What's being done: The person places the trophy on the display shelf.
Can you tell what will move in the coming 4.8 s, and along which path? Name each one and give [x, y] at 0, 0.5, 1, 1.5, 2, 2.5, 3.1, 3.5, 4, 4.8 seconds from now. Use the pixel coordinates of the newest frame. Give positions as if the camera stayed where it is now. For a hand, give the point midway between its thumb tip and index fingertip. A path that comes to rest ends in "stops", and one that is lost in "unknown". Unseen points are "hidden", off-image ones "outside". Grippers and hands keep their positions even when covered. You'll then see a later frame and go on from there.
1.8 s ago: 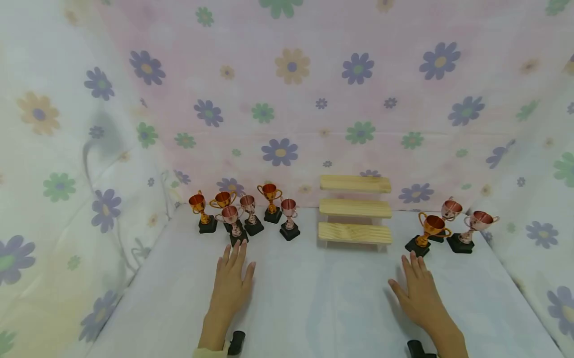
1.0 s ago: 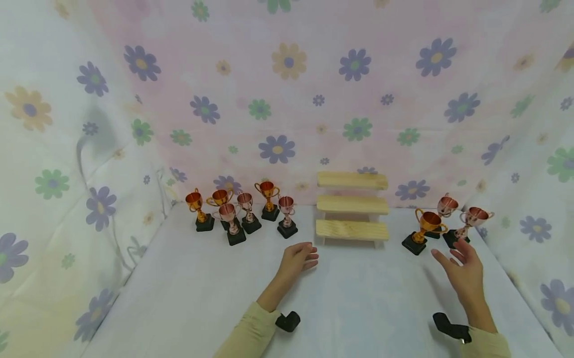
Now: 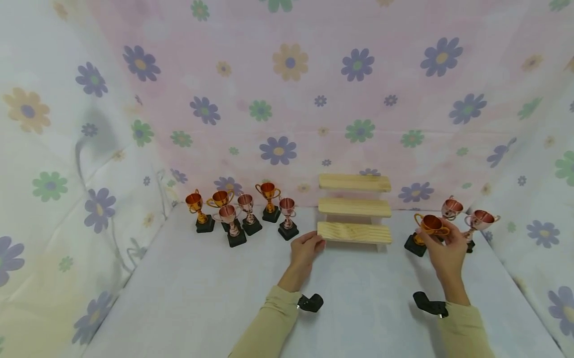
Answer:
gold trophy with black base: [423, 234] [418, 234] [408, 239] [384, 211] [350, 168] [338, 164] [327, 166] [329, 161] stops
right hand: [423, 222] [413, 227] [400, 235] [378, 206] [343, 158] [332, 152] [318, 156] [322, 149] stops

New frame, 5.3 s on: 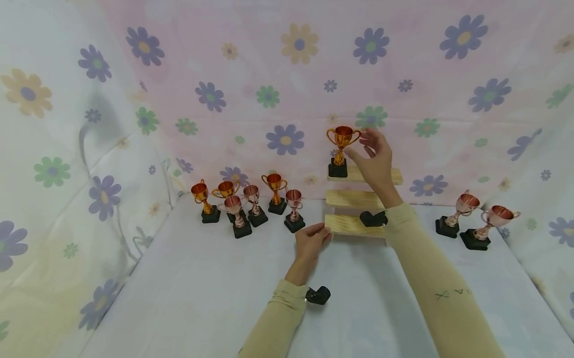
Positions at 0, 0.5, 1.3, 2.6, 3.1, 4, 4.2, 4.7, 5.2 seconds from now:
rose-gold trophy with black base: [488, 228] [488, 228] [488, 228] [488, 228] [488, 228] [481, 227] [481, 229] [484, 238] [458, 231]
right hand: [351, 139] [447, 170] [461, 201] [484, 203] [515, 211] [489, 212] [486, 214] [480, 224] [458, 226]

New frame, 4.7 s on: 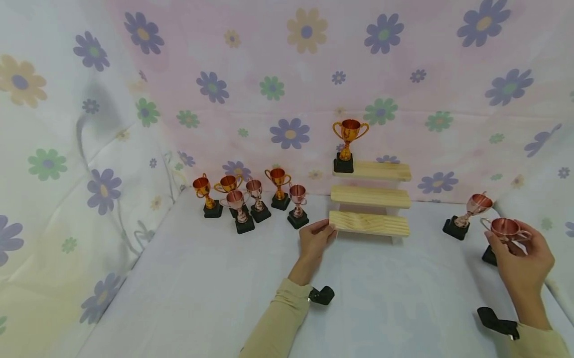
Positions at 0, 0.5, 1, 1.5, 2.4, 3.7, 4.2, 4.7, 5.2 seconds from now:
rose-gold trophy with black base: [499, 241] [472, 233] [418, 194] [387, 166] [376, 151] stops
right hand: [493, 225] [469, 227] [417, 189] [385, 156] [374, 138] [373, 136] [458, 136] [495, 179] [462, 198]

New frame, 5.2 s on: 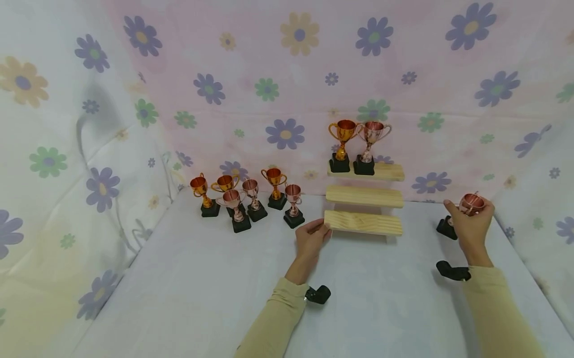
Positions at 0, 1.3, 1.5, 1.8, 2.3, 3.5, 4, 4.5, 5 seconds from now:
rose-gold trophy with black base: [460, 216] [442, 206] [437, 198] [429, 185] [410, 159] [396, 151] stops
left hand: [322, 222] [322, 222] [322, 222] [322, 222] [322, 222] [322, 222] [322, 222] [320, 223] [278, 244]
right hand: [455, 198] [443, 194] [439, 187] [434, 172] [415, 148] [396, 137] [402, 142] [425, 182] [397, 225]

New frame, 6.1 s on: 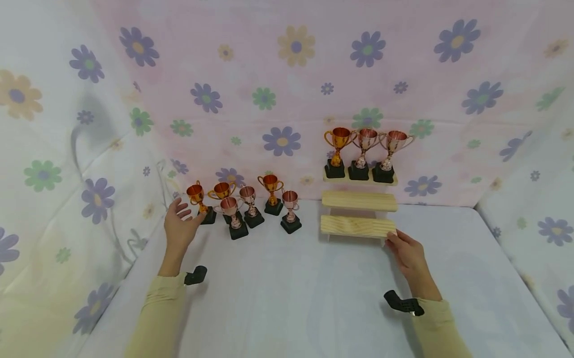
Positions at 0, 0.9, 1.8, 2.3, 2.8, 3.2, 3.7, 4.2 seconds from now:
gold trophy with black base: [201, 204] [201, 204] [212, 233] [278, 238] [336, 249] [366, 210] [363, 184] [377, 184]
left hand: [186, 204] [192, 192] [197, 216] [263, 224] [331, 236] [363, 199] [363, 169] [376, 168]

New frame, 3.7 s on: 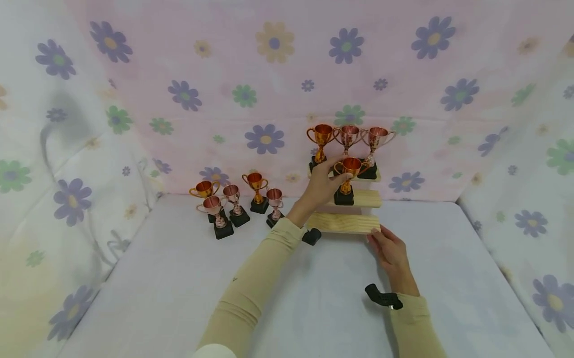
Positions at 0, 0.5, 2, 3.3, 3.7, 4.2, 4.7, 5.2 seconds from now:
gold trophy with black base: [347, 181] [361, 181] [374, 179] stops
left hand: [345, 166] [359, 165] [370, 163] [286, 251] [220, 254] [194, 232] unknown

